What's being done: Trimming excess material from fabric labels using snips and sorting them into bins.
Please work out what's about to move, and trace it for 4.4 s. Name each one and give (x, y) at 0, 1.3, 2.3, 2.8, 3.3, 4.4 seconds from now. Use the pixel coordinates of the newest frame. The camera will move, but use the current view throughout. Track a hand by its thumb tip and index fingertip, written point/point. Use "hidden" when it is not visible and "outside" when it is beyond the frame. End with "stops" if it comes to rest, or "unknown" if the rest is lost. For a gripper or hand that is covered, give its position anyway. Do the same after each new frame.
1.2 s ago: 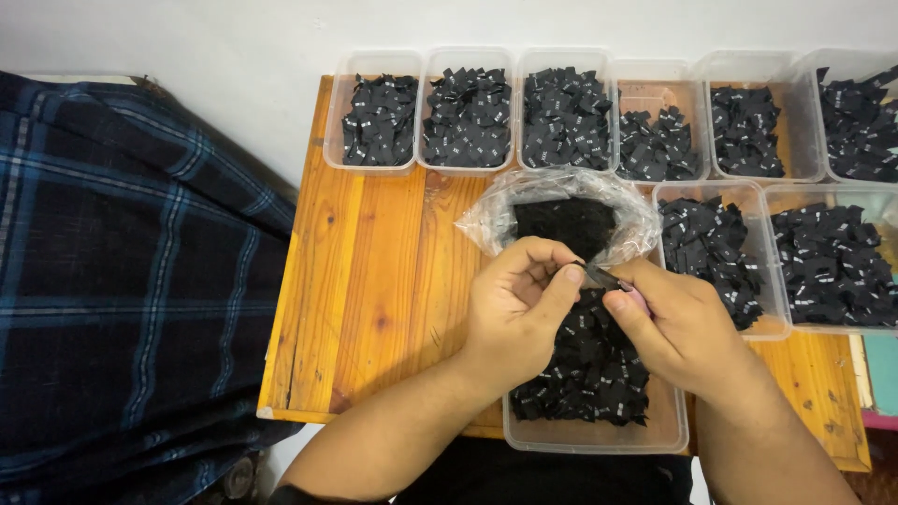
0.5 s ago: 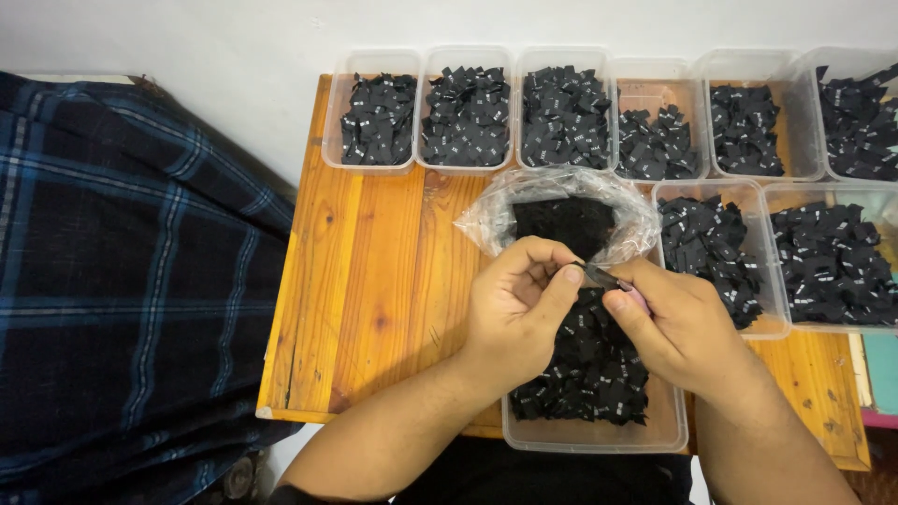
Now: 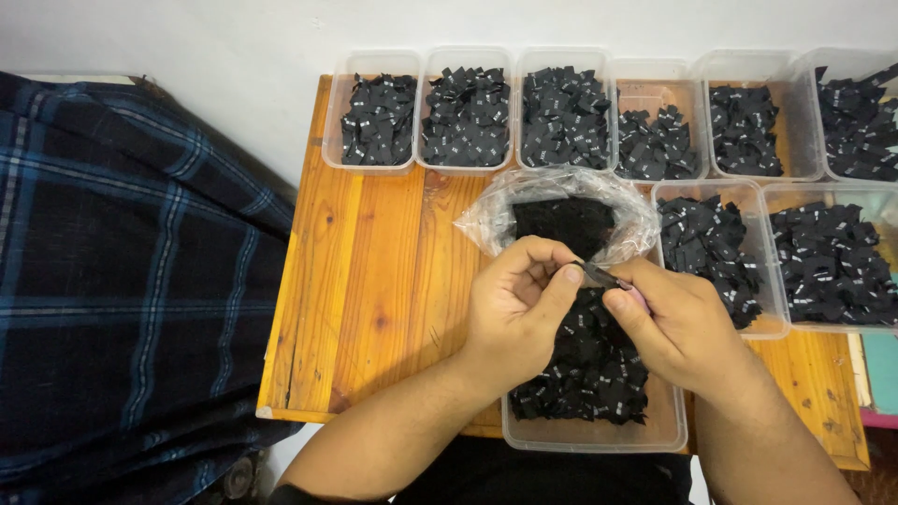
right hand: (615, 294)/(607, 291) (620, 291)/(618, 298) (621, 293)/(615, 297) (618, 293)/(620, 303) (617, 293)/(610, 289) (620, 289)/(608, 281)

